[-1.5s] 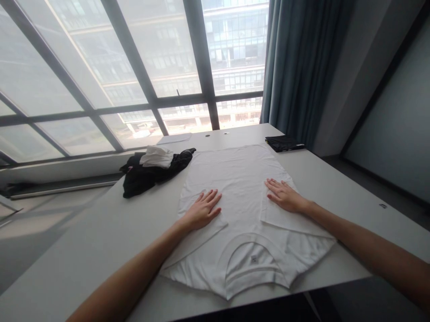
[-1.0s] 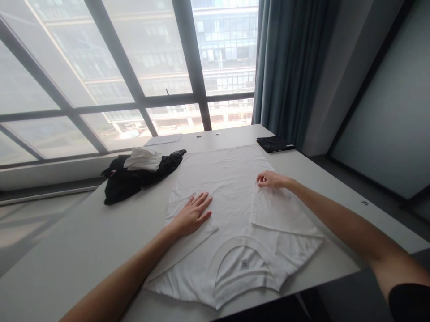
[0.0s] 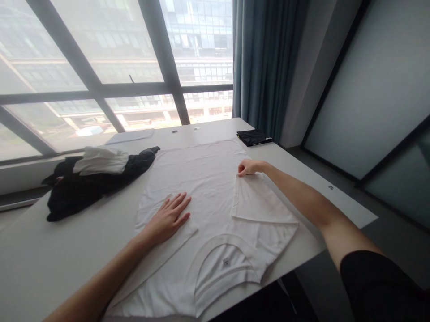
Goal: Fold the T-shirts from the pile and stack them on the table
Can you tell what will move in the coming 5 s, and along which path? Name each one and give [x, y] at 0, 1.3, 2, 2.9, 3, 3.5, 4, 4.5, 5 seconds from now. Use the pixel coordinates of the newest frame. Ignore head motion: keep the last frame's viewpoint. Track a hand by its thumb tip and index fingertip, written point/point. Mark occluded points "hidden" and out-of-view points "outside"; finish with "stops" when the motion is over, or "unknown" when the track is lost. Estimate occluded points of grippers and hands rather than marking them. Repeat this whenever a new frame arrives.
left hand: [188, 215]/[191, 199] [162, 243]/[172, 220] [257, 217]/[261, 219] [255, 218]/[257, 220] [256, 220]/[257, 222] [263, 199]/[265, 188] [280, 203]/[282, 188] [269, 185]/[264, 173] [266, 185]/[261, 174]
right hand: [237, 179]/[241, 176] [270, 194]/[263, 190] [300, 222]/[297, 216] [300, 223]/[299, 224] [300, 223]/[298, 225] [305, 234]/[293, 224] [283, 231]/[278, 210] [282, 233]/[279, 211] [283, 230]/[279, 208]

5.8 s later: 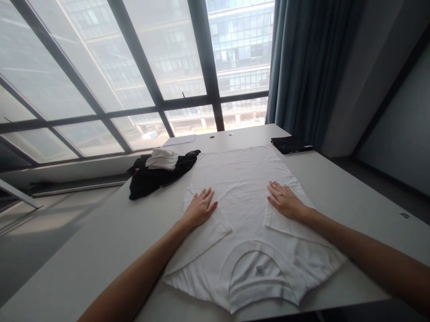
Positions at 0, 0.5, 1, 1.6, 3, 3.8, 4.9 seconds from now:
left hand: [216, 202]/[214, 192] [218, 206]/[216, 193] [215, 205]/[213, 192] [213, 206]/[211, 193] [220, 212]/[215, 196] stops
right hand: [269, 196]/[266, 186] [277, 193]/[276, 181] [277, 194]/[274, 182] [279, 193]/[277, 182] [281, 193]/[279, 183] [280, 192]/[276, 181] [280, 194]/[274, 184]

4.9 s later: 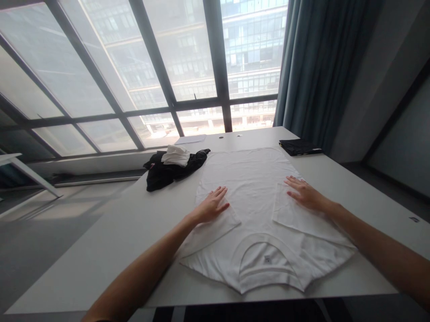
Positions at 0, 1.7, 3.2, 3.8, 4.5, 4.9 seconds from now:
white T-shirt: [253, 202] [253, 205] [249, 180] [249, 179] [247, 178] [246, 177]
left hand: [230, 205]/[229, 191] [191, 244]/[195, 246] [213, 177]/[210, 180] [212, 178]/[211, 179] stops
right hand: [288, 192]/[282, 182] [335, 248]/[323, 244] [279, 170]/[280, 174] [278, 169]/[279, 172] stops

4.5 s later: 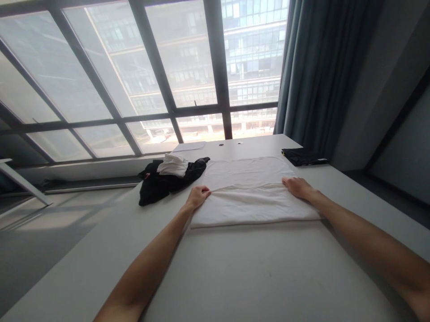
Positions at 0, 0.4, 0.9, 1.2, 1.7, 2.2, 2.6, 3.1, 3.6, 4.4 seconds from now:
left hand: [211, 192]/[211, 193] [210, 189]/[211, 189] [211, 188]/[211, 188] [210, 188]/[210, 189] [210, 186]/[210, 186] [212, 186]/[211, 187] [230, 187]/[230, 182] [252, 197]/[252, 188] [253, 197]/[253, 188] [224, 194]/[224, 187]
right hand: [286, 183]/[285, 185] [285, 180]/[285, 182] [284, 179]/[284, 181] [283, 179]/[283, 180] [283, 177]/[283, 179] [284, 178]/[282, 180] [266, 182]/[267, 178] [267, 193]/[269, 185] [288, 188]/[288, 182] [276, 187]/[278, 181]

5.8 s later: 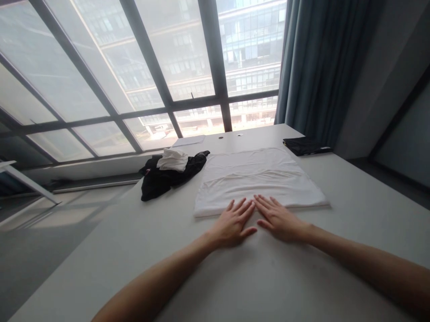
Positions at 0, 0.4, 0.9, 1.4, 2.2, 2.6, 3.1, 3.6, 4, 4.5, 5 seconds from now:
left hand: [253, 226]/[253, 201] [255, 230]/[254, 205] [242, 217]/[239, 199] [215, 222]/[212, 207] [239, 187]/[237, 178] [239, 185]/[232, 177] [220, 183]/[214, 177] [215, 202]/[217, 190] [201, 220]/[207, 205] [198, 216]/[204, 211] [196, 215]/[204, 213]
right hand: [260, 216]/[255, 197] [260, 223]/[256, 202] [286, 212]/[282, 195] [289, 209]/[290, 194] [258, 185]/[259, 176] [285, 177]/[287, 170] [286, 177]/[287, 171] [291, 189]/[283, 179] [301, 205]/[289, 191] [319, 202]/[309, 200] [323, 202]/[317, 204]

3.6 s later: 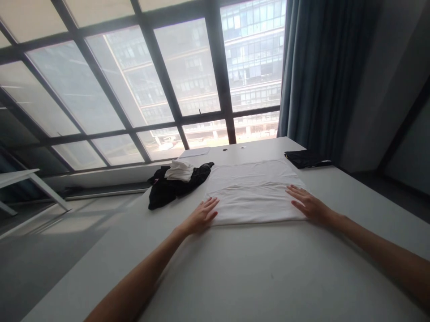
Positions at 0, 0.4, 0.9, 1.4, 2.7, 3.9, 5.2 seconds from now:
white T-shirt: [254, 191] [254, 191] [253, 191] [253, 192] [260, 227] [258, 232] [255, 201]
left hand: [217, 211]/[219, 200] [203, 229]/[209, 215] [201, 225]/[207, 221] [199, 224]/[206, 222] [181, 278]/[187, 281] [161, 268]/[173, 264] [210, 184]/[209, 185]
right hand: [291, 201]/[283, 191] [301, 217]/[290, 203] [319, 215]/[309, 213] [322, 215]/[318, 217] unknown

